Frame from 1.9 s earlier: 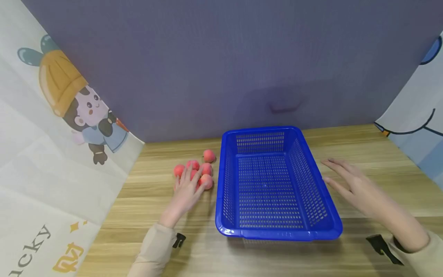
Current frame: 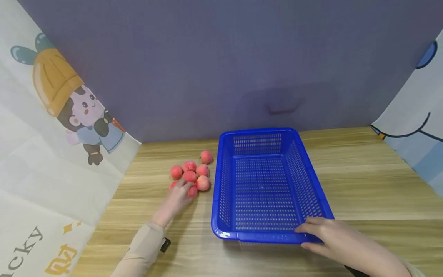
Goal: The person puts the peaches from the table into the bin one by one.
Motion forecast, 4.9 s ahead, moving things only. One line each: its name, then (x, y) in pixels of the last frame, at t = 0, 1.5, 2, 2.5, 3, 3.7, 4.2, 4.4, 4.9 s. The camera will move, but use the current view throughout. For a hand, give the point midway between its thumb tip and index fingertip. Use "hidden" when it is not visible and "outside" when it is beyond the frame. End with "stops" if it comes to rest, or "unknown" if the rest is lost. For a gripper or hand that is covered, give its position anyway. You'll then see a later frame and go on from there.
pink peach: (191, 190) (225, 154) (252, 150) (274, 148) (282, 148) (284, 150) (283, 153) stops
left hand: (199, 185) (230, 155) (258, 152) (280, 148) (289, 147) (290, 151) (289, 153) stops

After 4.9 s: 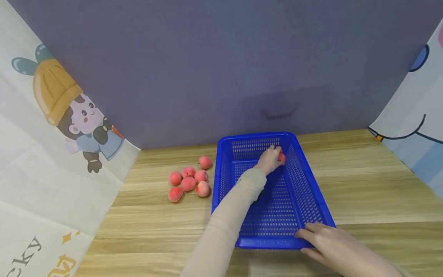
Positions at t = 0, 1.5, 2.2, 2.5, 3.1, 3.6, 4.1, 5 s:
left hand: (286, 158) (283, 150) (271, 152) (250, 157) (218, 163) (205, 175) (208, 184) (209, 188)

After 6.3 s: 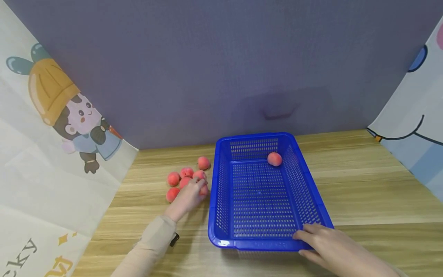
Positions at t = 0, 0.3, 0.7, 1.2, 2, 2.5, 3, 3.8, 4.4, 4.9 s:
pink peach: (203, 189) (201, 186) (201, 178) (204, 168) (233, 156) (255, 158) (270, 164) (282, 168) (284, 171) (282, 175)
left hand: (206, 190) (204, 185) (205, 177) (209, 169) (239, 158) (262, 159) (278, 165) (289, 169) (291, 173) (290, 176)

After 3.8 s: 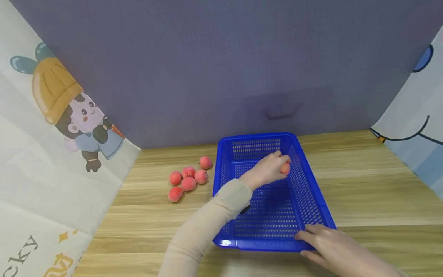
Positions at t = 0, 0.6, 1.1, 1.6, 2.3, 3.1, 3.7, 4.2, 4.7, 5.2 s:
pink peach: (284, 168) (286, 172) (285, 175) (284, 177) (286, 180) stops
left hand: (291, 169) (293, 173) (292, 177) (292, 180) (292, 182) (294, 183) (294, 184) (290, 176) (289, 169) (278, 169)

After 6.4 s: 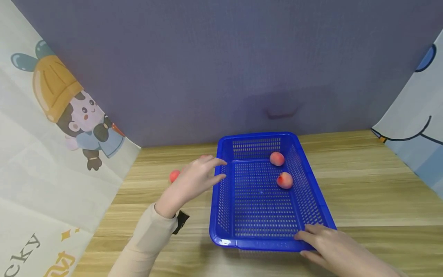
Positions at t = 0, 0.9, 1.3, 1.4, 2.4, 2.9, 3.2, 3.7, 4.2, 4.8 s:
pink peach: (176, 193) (176, 193) (176, 193) (176, 193) (176, 193) (176, 192) (176, 192) (174, 190) (172, 182) (182, 171)
left hand: (227, 171) (187, 182) (180, 183) (178, 184) (178, 190) (180, 192) (180, 192) (176, 188) (176, 182) (187, 171)

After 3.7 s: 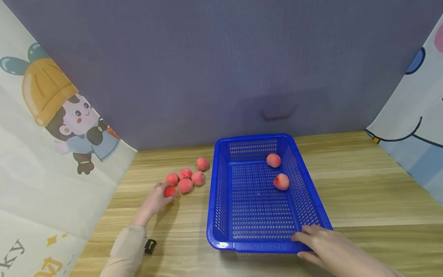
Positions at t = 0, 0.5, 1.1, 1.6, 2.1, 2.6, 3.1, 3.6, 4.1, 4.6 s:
pink peach: (170, 193) (169, 185) (178, 173) (193, 162) (216, 155) (244, 156) (265, 163) (280, 174) (287, 183) (290, 190)
left hand: (173, 191) (173, 185) (184, 173) (200, 162) (223, 155) (252, 157) (274, 165) (287, 176) (294, 187) (298, 194)

